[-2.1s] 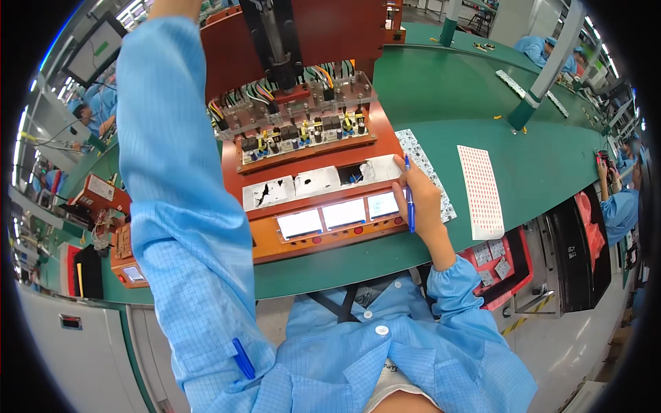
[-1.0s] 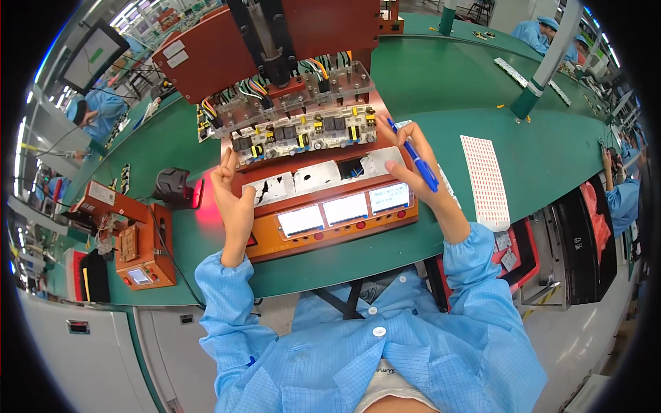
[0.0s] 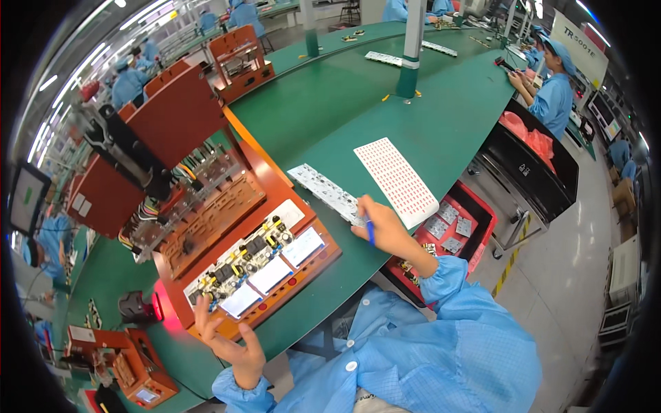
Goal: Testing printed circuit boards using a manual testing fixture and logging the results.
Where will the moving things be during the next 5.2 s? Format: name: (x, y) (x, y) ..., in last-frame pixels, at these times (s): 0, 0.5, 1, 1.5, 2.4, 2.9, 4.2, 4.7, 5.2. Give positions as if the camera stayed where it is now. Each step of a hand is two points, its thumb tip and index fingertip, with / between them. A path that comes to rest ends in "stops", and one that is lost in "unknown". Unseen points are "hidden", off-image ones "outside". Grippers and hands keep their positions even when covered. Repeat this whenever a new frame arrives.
blue pen: (369, 227) (413, 253) (369, 227) (331, 203) (285, 175) (289, 181) (262, 219) (254, 217) (227, 256)
long circuit board panel: (328, 194) (334, 295) (213, 268) (202, 229) (204, 222) (208, 234) stops
left hand: (240, 324)/(221, 319) (286, 304)/(299, 294) (203, 315)/(172, 282) (191, 263)/(170, 241) (177, 278)/(164, 271) (154, 286)/(148, 283) (162, 294)/(125, 278) (216, 347)/(202, 344) (233, 339)/(223, 334)
right hand: (357, 229)/(365, 215) (407, 288)/(397, 264) (351, 236)/(352, 225) (304, 210)/(315, 203) (277, 193)/(275, 177) (274, 188)/(280, 179) (250, 240)/(263, 225) (233, 245)/(251, 234) (221, 277)/(230, 261)

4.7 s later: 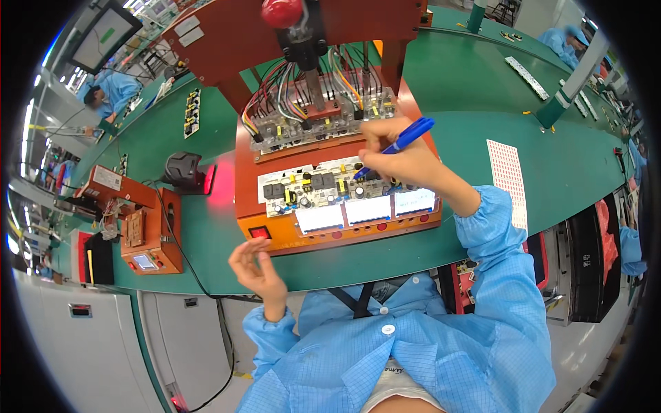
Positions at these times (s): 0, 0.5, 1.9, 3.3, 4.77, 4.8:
blue pen: (397, 146) (338, 167) (430, 185) (496, 229) (494, 236) (494, 236)
long circuit board panel: (330, 186) (330, 186) (347, 178) (216, 201) (220, 148) (219, 149)
left hand: (258, 251)/(245, 241) (281, 251)/(273, 241) (284, 214)/(273, 180) (213, 247)/(206, 249) (212, 176)/(214, 186) (212, 177)/(214, 186)
right hand: (356, 159)/(383, 159) (318, 184)/(339, 173) (389, 168)/(413, 179) (493, 209)/(493, 223) (490, 216)/(490, 229) (490, 216)/(490, 229)

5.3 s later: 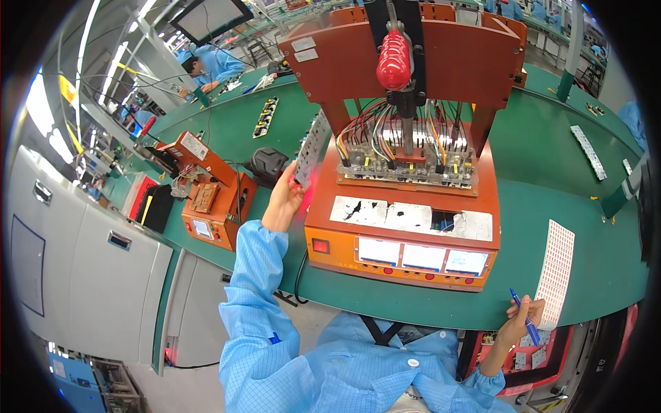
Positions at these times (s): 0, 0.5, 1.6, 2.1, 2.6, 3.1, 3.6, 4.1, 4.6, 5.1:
blue pen: (525, 316) (523, 322) (485, 265) (471, 264) (467, 262) (469, 262) (479, 265) (483, 266) stops
long circuit board panel: (313, 148) hidden hidden hidden hidden hidden hidden (319, 124) stops
test fixture press lever with red handle: (393, 59) (393, 59) (387, 53) (372, 65) (332, 62) (370, 63) (386, 56) hidden hidden hidden
left hand: (293, 162)/(297, 165) (312, 115)/(304, 116) (342, 37)/(396, 33) (344, 53)/(393, 49) (295, 53)/(319, 25) (331, 50)/(387, 42) (345, 51)/(402, 33) (323, 28)/(381, 33) (402, 67)/(438, 45) outside
right hand: (529, 295)/(524, 308) (527, 300)/(522, 311) (481, 247)/(481, 237) (470, 247)/(471, 237) (467, 245)/(469, 231) (466, 246)/(469, 232) (479, 248)/(478, 238) (483, 246)/(480, 238) stops

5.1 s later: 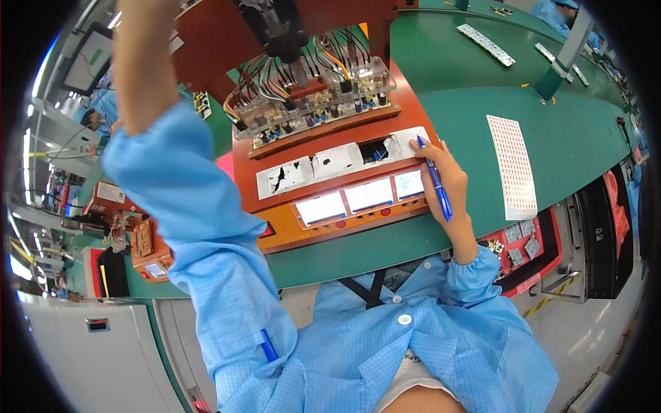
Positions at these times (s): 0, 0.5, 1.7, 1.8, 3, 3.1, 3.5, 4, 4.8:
blue pen: (435, 179) (429, 177) (454, 190) (459, 179) (503, 67) (519, 91) (537, 213) (459, 272) (474, 203)
long circuit board panel: (321, 119) (321, 119) (341, 178) stops
long circuit board panel: (485, 44) (485, 44) (485, 44) (485, 44) (471, 52) (478, 59) (496, 158) (434, 331) (263, 166)
right hand: (429, 162)/(422, 150) (421, 160)/(414, 147) (433, 194)/(443, 183) (437, 185)/(447, 174) (483, 64)/(482, 71) (498, 86)/(495, 89) (506, 252)/(520, 220) (436, 330)/(445, 287) (442, 212)/(453, 218)

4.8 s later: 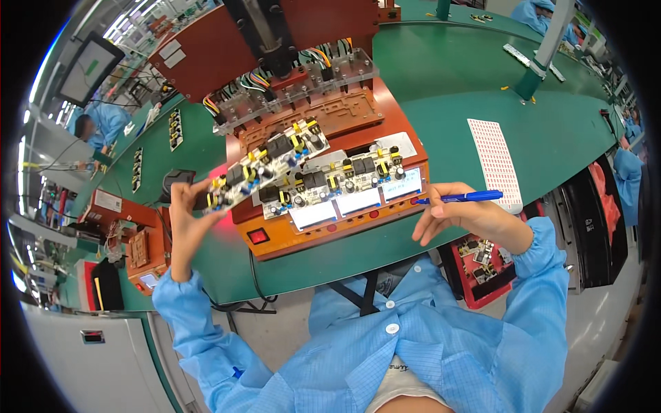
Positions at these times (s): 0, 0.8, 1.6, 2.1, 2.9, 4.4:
blue pen: (462, 197) (464, 180) (471, 183) (467, 180) (408, 138) (308, 150)
long circuit board panel: (266, 165) (316, 117) (305, 120) (310, 132) stops
left hand: (226, 212)/(195, 193) (271, 152)/(254, 136) (265, 150)/(250, 133) (86, 55)/(88, 56) (331, 209)/(333, 202) (390, 300)/(393, 294)
right hand: (432, 207)/(443, 212) (438, 186)/(444, 191) (449, 183)/(456, 191) (457, 167)/(434, 186) (362, 163)/(393, 156) (271, 181)/(303, 172)

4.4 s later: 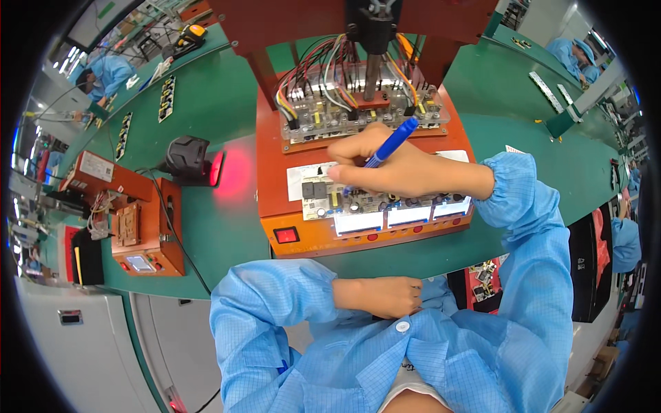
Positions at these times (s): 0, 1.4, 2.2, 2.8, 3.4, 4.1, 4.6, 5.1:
blue pen: (382, 152) (528, 177) (531, 189) (528, 190) (528, 190) (526, 190) (524, 187) (511, 176)
long circuit board panel: (380, 198) (372, 209) (227, 200) (229, 182) (222, 175) (234, 137) (236, 140) hidden
left hand: (407, 313)/(410, 306) (291, 240)/(287, 224) (221, 257)/(210, 260) (224, 232)/(212, 239) (217, 218)/(217, 226) (224, 174)/(218, 186) (217, 157)/(224, 161) (223, 98)/(225, 87)
right hand: (330, 180)/(367, 175) (521, 153)/(520, 170) (526, 167)/(525, 183) (520, 167)/(520, 182) (521, 168)/(517, 183) (517, 168)/(517, 183) (515, 166)/(515, 181) (497, 156)/(498, 171)

